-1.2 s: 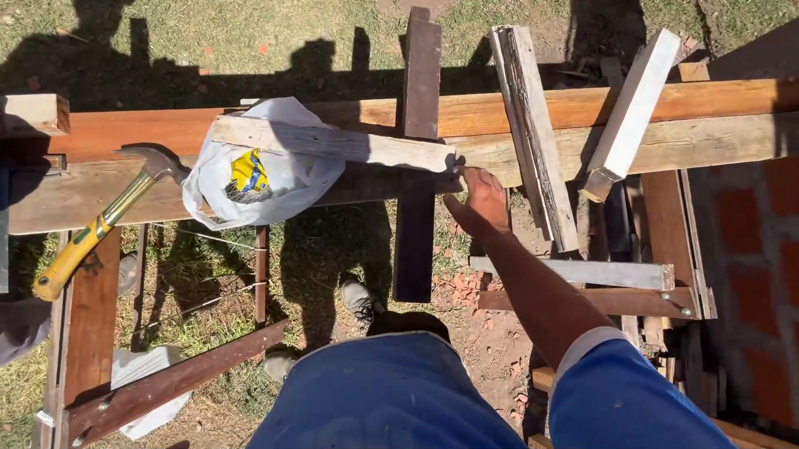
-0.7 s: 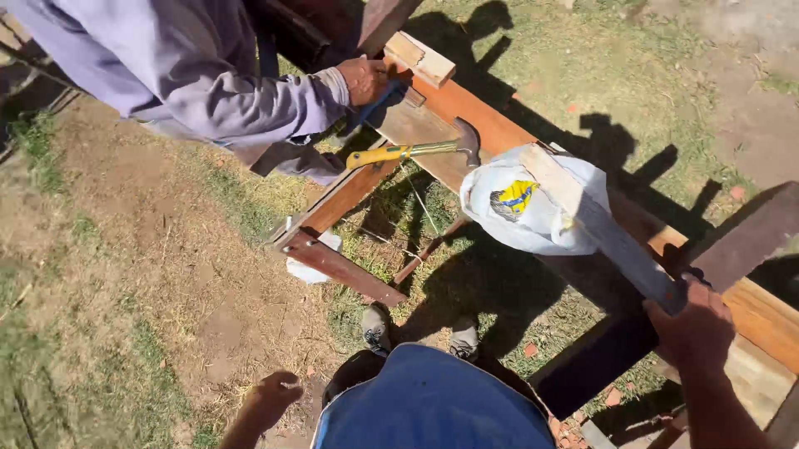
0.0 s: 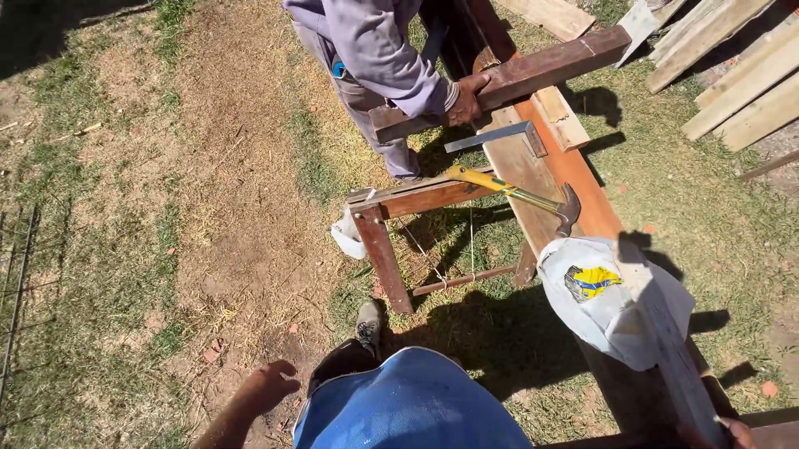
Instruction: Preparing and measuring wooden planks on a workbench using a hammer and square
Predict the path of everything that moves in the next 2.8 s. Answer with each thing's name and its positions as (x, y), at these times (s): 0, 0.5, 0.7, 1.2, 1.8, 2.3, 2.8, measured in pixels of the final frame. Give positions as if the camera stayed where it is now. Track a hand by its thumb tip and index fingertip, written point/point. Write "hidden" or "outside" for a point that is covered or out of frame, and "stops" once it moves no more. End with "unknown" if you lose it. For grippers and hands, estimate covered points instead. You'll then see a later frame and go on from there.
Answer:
pale weathered wooden plank: (668, 343) (611, 293) (575, 247) (522, 161) outside hidden hidden
left hand: (301, 386)/(296, 376) (317, 385)/(312, 379) (314, 394)/(308, 384) (312, 392)/(307, 380) (296, 402)/(294, 394) (329, 367)/(324, 359) (316, 373)/(315, 367)
right hand: (671, 421)/(687, 426) (631, 387)/(657, 365) (595, 346)/(614, 325) (523, 226)/(548, 202) (549, 381)/(552, 359) (559, 412)/(558, 390) (647, 436)/(650, 421)

